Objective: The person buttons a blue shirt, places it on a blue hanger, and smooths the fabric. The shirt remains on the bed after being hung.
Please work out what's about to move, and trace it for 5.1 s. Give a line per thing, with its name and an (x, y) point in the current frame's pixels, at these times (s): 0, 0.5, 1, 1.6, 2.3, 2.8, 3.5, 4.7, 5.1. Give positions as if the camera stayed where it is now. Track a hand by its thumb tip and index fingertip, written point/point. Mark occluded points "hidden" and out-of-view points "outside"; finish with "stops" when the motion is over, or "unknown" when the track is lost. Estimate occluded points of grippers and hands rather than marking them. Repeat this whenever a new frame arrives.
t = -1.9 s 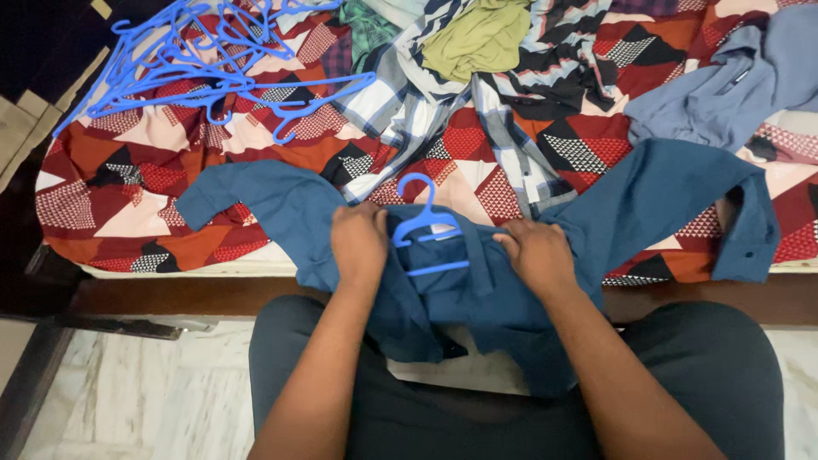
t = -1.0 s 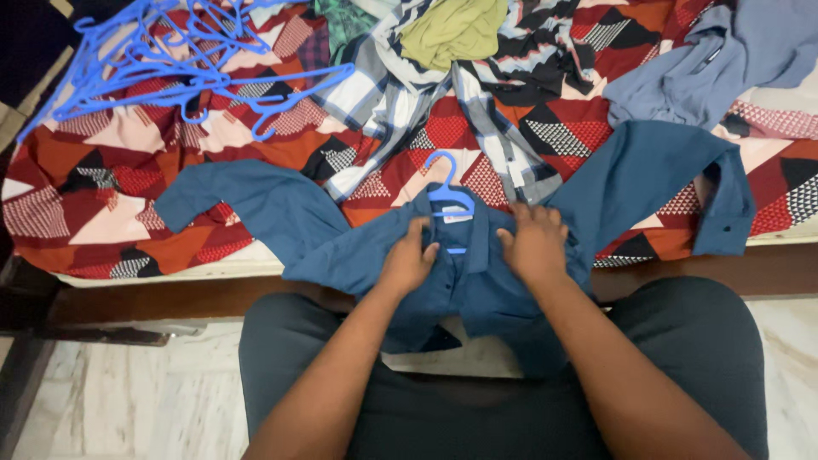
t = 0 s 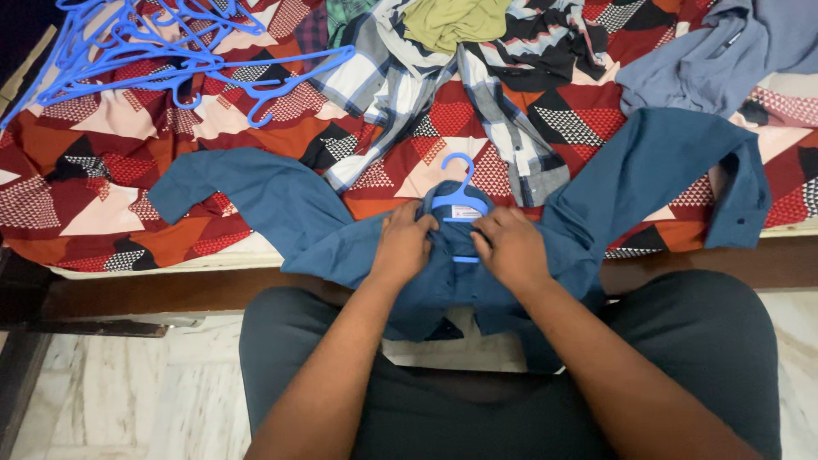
teal-blue button-up shirt: (463, 271) (469, 269) (474, 272) (470, 279) (473, 252) (463, 241) stops
blue plastic hanger: (460, 215) (482, 207) (477, 217) (477, 218) (475, 185) (460, 175) stops
left hand: (426, 243)/(435, 225) (431, 251)/(438, 242) (463, 269)/(462, 248) (447, 269)/(466, 254) (450, 234)/(453, 219) (447, 230)/(453, 214) (465, 216)/(466, 213) (463, 235)/(464, 228) (465, 225)/(463, 226)
right hand: (473, 240)/(476, 226) (487, 225)/(501, 214) (486, 218)/(492, 205) (493, 278)/(484, 262) (501, 247)/(493, 236) (474, 231)/(474, 221) (469, 230)/(472, 218) (469, 228)/(468, 211) (467, 225)/(468, 212)

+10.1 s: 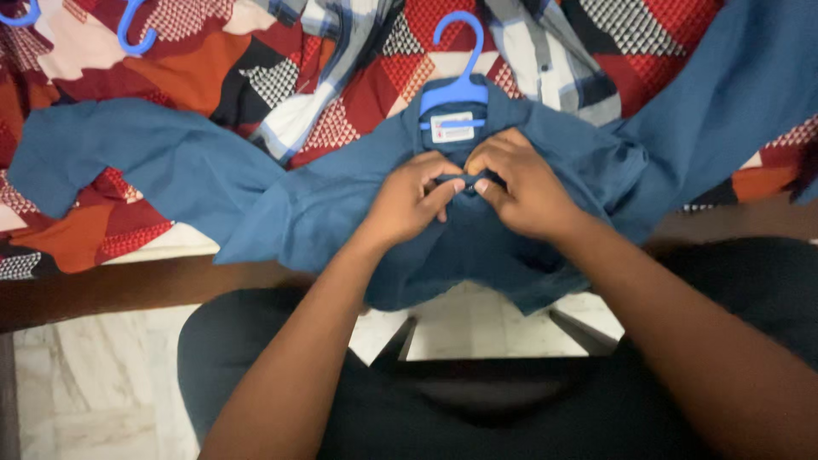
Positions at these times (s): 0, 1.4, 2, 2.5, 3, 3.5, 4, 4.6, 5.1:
teal-blue button-up shirt: (467, 212) (464, 205) (478, 245) (466, 223) (475, 235) (477, 229) (479, 220) (485, 227) (483, 230)
blue plastic hanger: (454, 118) (454, 112) (469, 132) (455, 108) (451, 121) (460, 114) (462, 108) (461, 115) (473, 130)
left hand: (461, 187)/(464, 187) (459, 183)/(458, 170) (451, 206)/(453, 194) (454, 235)/(441, 212) (469, 254)/(486, 239) (468, 242)/(465, 222) (468, 229)/(471, 220) (480, 238)/(481, 230) (473, 242)/(478, 234)
right hand: (477, 190)/(476, 176) (473, 174)/(474, 157) (514, 213)/(528, 170) (491, 258)/(500, 235) (499, 239)/(511, 231) (492, 236)/(505, 230) (491, 230)/(495, 226) (498, 223)/(505, 220) (493, 220)/(502, 220)

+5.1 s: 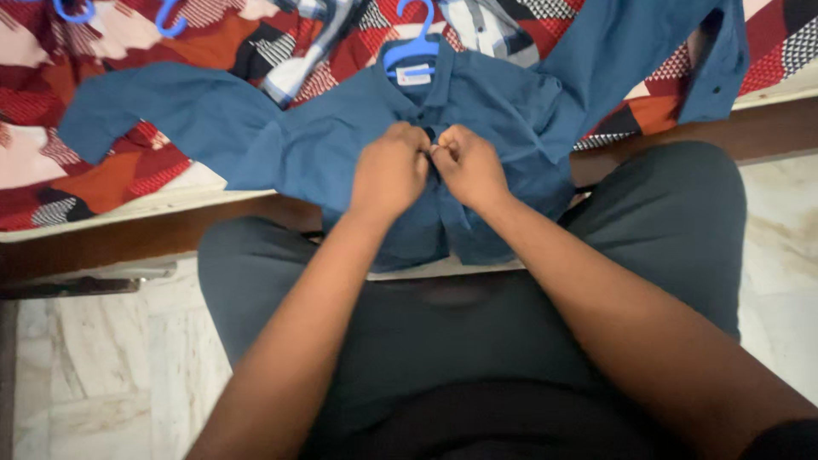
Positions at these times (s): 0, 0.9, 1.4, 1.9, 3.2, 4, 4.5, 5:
teal-blue button-up shirt: (428, 153) (427, 154) (427, 152) (434, 152) (428, 156) (428, 157) (425, 155) (418, 170)
blue plastic hanger: (413, 65) (408, 61) (409, 64) (412, 68) (411, 74) (409, 70) (406, 70) (408, 97)
left hand: (419, 156)/(422, 149) (417, 159)/(417, 149) (420, 165)/(413, 164) (412, 163)/(407, 157) (410, 171)/(406, 163) (417, 168)/(413, 161) (415, 171)/(412, 162) (419, 193)/(398, 200)
right hand: (437, 149)/(445, 151) (438, 153)/(448, 161) (448, 144)/(449, 149) (477, 126)/(478, 133) (445, 151)/(447, 158) (439, 161)/(445, 164) (435, 165)/(448, 169) (445, 189)/(443, 196)

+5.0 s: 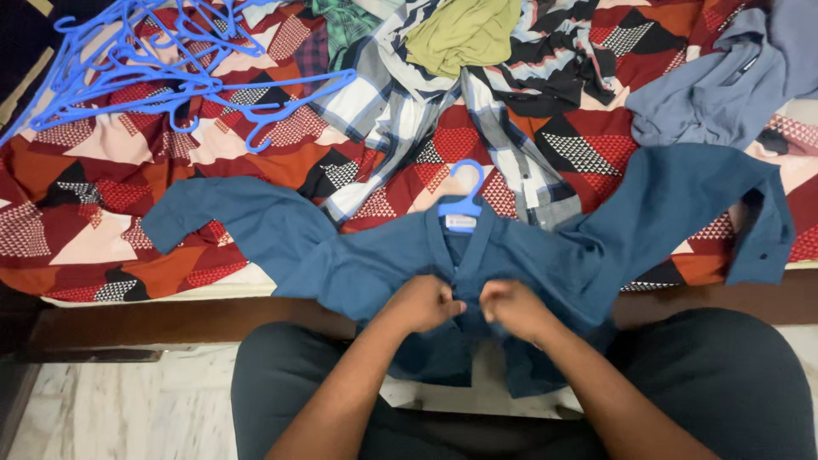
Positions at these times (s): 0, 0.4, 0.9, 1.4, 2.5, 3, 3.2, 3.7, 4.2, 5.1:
teal-blue button-up shirt: (464, 286) (462, 298) (460, 287) (462, 298) (466, 297) (463, 299) (465, 303) (464, 304) (462, 303) (485, 310)
blue plastic hanger: (460, 222) (465, 239) (467, 238) (464, 243) (467, 254) (468, 260) (467, 262) (465, 266) (461, 266) (474, 288)
left hand: (464, 310)/(443, 313) (460, 279)/(439, 295) (462, 266)/(451, 275) (454, 291)/(468, 278) (460, 268)/(462, 274) (457, 264)/(460, 273) (459, 263)/(465, 273) (465, 273)/(462, 279) (459, 274)/(460, 281) (458, 291)/(443, 270)
right hand: (488, 307)/(485, 313) (477, 295)/(478, 300) (457, 298)/(466, 270) (467, 288)/(471, 280) (469, 280)/(470, 267) (472, 280)/(471, 278) (473, 279)/(471, 273) (474, 276)/(468, 270) (471, 277)/(475, 267) (583, 231)/(577, 225)

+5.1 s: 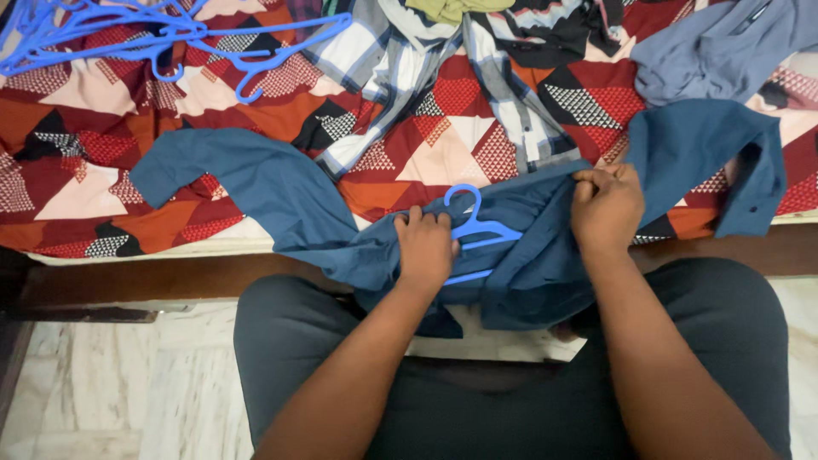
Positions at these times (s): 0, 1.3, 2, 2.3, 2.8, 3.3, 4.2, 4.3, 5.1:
teal-blue button-up shirt: (486, 262) (461, 200) (449, 189) (448, 188) (449, 192) (444, 191) (486, 206) (477, 211) (497, 240)
blue plastic hanger: (476, 240) (454, 135) (466, 112) (461, 117) (460, 130) (466, 142) (476, 117) (470, 139) (494, 201)
left hand: (459, 244)/(444, 223) (415, 184)/(384, 154) (334, 124)/(344, 122) (386, 139)/(373, 122) (382, 140)/(367, 115) (326, 118)/(322, 94) (488, 167)/(456, 136) (421, 152)/(396, 122) (415, 198)/(425, 182)
right hand: (587, 180)/(581, 174) (483, 187)/(476, 164) (490, 163)/(490, 151) (488, 167)/(488, 155) (487, 184)/(487, 173) (496, 185)/(495, 176) (489, 175)/(486, 164) (488, 176)/(482, 166) (538, 165)/(527, 133)

